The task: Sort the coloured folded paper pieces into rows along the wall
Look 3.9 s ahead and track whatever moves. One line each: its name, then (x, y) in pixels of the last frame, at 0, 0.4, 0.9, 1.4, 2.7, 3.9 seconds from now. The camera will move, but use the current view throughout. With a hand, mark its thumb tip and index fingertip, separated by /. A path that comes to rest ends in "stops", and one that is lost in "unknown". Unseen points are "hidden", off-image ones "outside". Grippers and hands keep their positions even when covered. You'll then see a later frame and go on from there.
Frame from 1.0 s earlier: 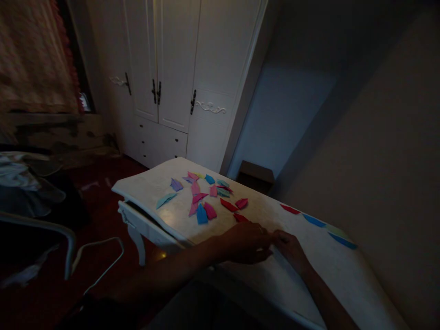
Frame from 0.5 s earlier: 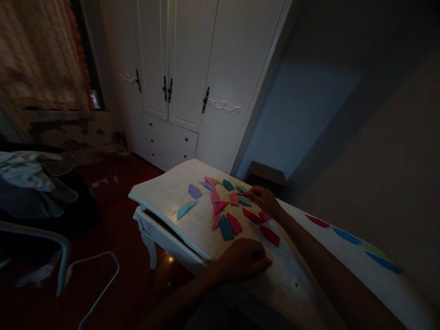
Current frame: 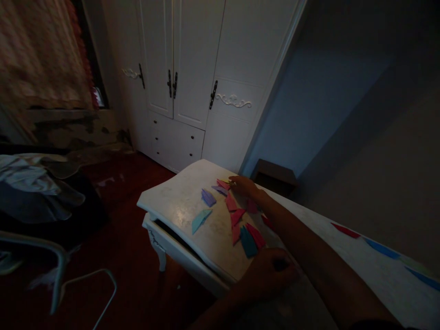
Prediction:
yellow paper boat: (231, 182) (228, 179) (281, 184) (386, 257) (392, 260) (395, 258)
left hand: (299, 273)/(294, 277) (300, 266)/(292, 272) (300, 259)/(287, 268) (302, 259)/(287, 267) (293, 259)/(274, 257) (295, 255)/(285, 266)

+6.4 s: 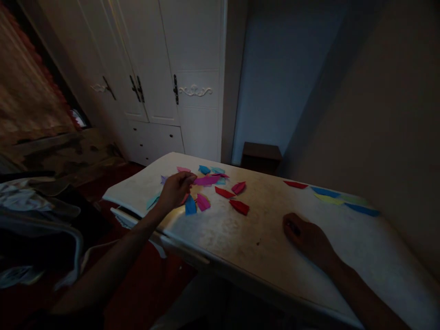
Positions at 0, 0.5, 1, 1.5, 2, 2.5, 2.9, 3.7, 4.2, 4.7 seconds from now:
magenta paper boat: (205, 182) (298, 191) (294, 190) (300, 191) (303, 190) (298, 190) stops
left hand: (196, 177)/(196, 181) (284, 188)/(285, 190) (283, 185)/(286, 187) (298, 191)/(290, 185) (306, 191)/(299, 187) (296, 196)/(292, 192) (262, 230)/(252, 232) (218, 222)/(206, 227) (215, 218)/(203, 224) (215, 215)/(203, 222)
right hand: (286, 227)/(284, 226) (287, 231)/(282, 229) (287, 229)/(282, 225) (287, 229)/(282, 225) (288, 228)/(284, 225) (291, 226)/(288, 224) (291, 224)/(291, 225) (245, 189)/(249, 191) (225, 178)/(221, 177) (231, 174)/(225, 174)

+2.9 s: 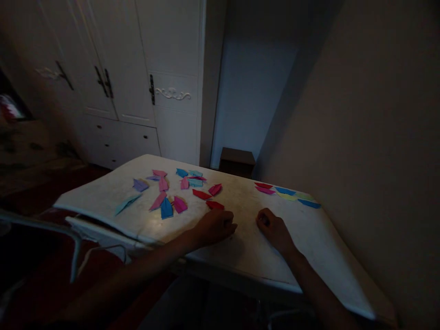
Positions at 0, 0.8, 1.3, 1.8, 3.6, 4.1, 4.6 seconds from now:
magenta paper boat: (199, 178) (199, 178) (198, 179) (200, 176) hidden (307, 207) hidden
left hand: (234, 226)/(225, 229) (194, 222)/(183, 229) (192, 218)/(179, 226) (192, 216)/(179, 224) (249, 242)/(242, 247) stops
right hand: (258, 219)/(258, 220) (220, 191)/(224, 192) (203, 181)/(199, 180) (208, 178)/(203, 177) unknown

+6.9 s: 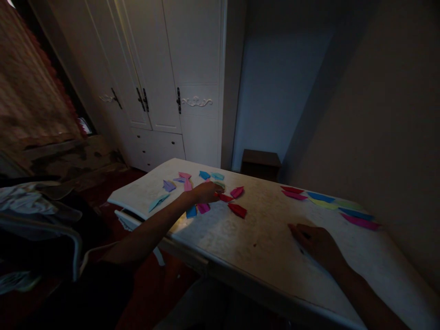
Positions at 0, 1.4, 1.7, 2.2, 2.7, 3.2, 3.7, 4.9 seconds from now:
red paper boat: (225, 198) (329, 214) (330, 212) (331, 212) (326, 211) stops
left hand: (218, 198)/(222, 197) (322, 216)/(323, 214) (324, 212)/(323, 211) (324, 210)/(322, 208) (313, 210)/(312, 206) (251, 225)/(251, 227) (221, 218)/(224, 221) (214, 216)/(219, 220)
right hand: (288, 225)/(296, 243) (288, 226)/(289, 234) (287, 225)/(288, 232) (288, 224)/(289, 234) (293, 224)/(294, 237) (293, 224)/(306, 244) (272, 214)/(282, 230) (182, 180)/(183, 182)

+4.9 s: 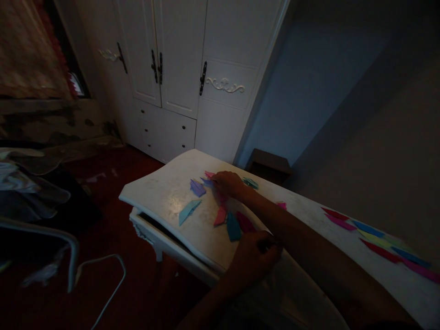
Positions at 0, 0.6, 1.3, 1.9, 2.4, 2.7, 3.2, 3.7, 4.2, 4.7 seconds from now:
lavender paper boat: (208, 182) (260, 185) (334, 232) (334, 230) (333, 224) (332, 223) (340, 229) stops
left hand: (278, 248)/(283, 254) (284, 241)/(278, 245) (284, 239)/(273, 239) (291, 236)/(270, 236) (290, 237)/(271, 234) (286, 236)/(269, 233) (283, 237)/(271, 234) (284, 237)/(276, 238) stops
right hand: (215, 182)/(213, 183) (267, 187)/(259, 185) (354, 236)/(340, 226) (333, 240)/(333, 228) (336, 234)/(333, 222) (337, 235)/(335, 222) (331, 252)/(326, 260) (326, 279)/(330, 295) (327, 278)/(338, 296) (327, 278)/(338, 295)

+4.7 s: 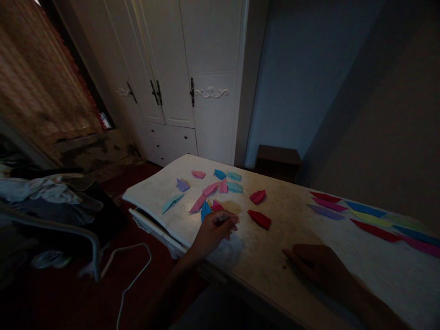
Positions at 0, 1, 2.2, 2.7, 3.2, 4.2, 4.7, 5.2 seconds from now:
light teal paper boat: (171, 202) (175, 201) (227, 204) (337, 212) (354, 233) (354, 230) (354, 226) (354, 225)
left hand: (238, 218)/(236, 222) (171, 206)/(169, 192) (242, 209)/(232, 209) (339, 218)/(331, 217) (347, 238)/(340, 232) (350, 231)/(337, 227) (350, 229)/(343, 221) (351, 227)/(342, 220)
right hand: (285, 252)/(302, 270) (287, 253)/(300, 269) (287, 250)/(296, 266) (284, 253)/(286, 259) (285, 255)/(286, 258) (284, 255)/(284, 257) (284, 255)/(282, 256) (284, 254)/(286, 259)

